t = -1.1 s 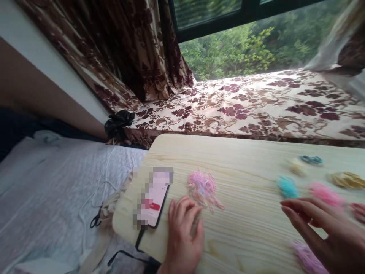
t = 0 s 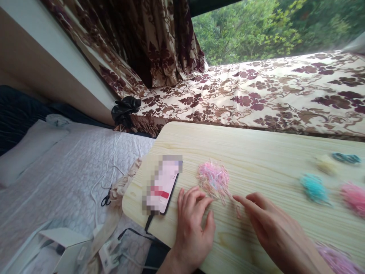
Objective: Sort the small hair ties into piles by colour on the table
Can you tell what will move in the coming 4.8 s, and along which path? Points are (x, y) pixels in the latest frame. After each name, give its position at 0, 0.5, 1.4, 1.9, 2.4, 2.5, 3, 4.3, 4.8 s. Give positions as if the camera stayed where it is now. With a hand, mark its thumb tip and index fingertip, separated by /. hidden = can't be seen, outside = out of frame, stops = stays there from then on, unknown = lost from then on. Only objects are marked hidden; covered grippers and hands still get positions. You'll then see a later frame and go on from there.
small pale yellow hair tie: hidden hidden hidden hidden (216, 197) (216, 195) (229, 199) (234, 205) (252, 217)
right hand: (246, 206)/(229, 197) (244, 202)/(232, 200) (255, 223)/(241, 215) (253, 218)/(240, 205) (219, 197)/(218, 200) (220, 193)/(221, 199) (229, 198)/(232, 209) (234, 206)/(235, 217) (256, 221)/(253, 232)

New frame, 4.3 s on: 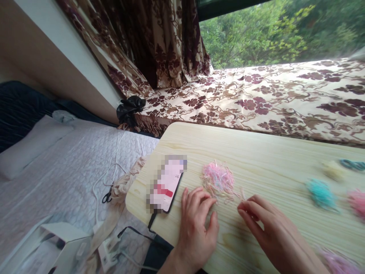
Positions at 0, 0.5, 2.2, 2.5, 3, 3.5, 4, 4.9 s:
mixed pastel hair tie pile: (218, 180) (218, 180) (218, 180) (218, 180) (218, 180) (218, 180) (215, 180) (224, 196)
small pale yellow hair tie: (238, 207) (258, 219) (341, 168) (339, 173) stops
right hand: (239, 207)/(239, 219) (263, 223)/(259, 233) (333, 168)/(336, 165) (360, 173)/(348, 175) (257, 217)/(242, 201) (249, 209)/(241, 200) (216, 180)/(218, 167) (240, 185)/(241, 176)

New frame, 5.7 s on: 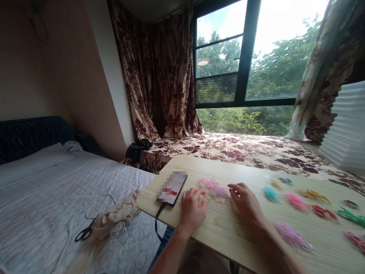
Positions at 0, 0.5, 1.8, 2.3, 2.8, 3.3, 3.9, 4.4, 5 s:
small pink hair tie: (227, 201) (227, 201) (227, 201) (248, 234) (259, 238) (308, 207) (301, 204) hidden hidden
right hand: (225, 190)/(227, 185) (226, 192)/(228, 188) (267, 258)/(261, 250) (253, 235)/(251, 237) (260, 235)/(258, 242) (304, 205)/(308, 201) (299, 202)/(304, 199) (248, 218)/(239, 215) (242, 219)/(241, 222)

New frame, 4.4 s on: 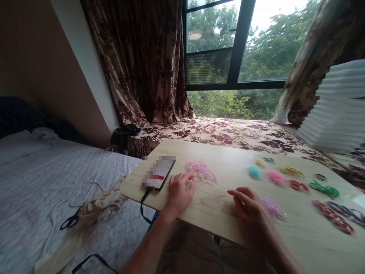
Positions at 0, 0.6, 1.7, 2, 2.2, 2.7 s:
left hand: (191, 181)/(195, 178) (192, 181)/(196, 178) (191, 180)/(196, 177) (209, 188)/(216, 180) (217, 192)/(226, 185) (213, 190)/(217, 194)
right hand: (233, 196)/(225, 193) (228, 196)/(226, 199) stops

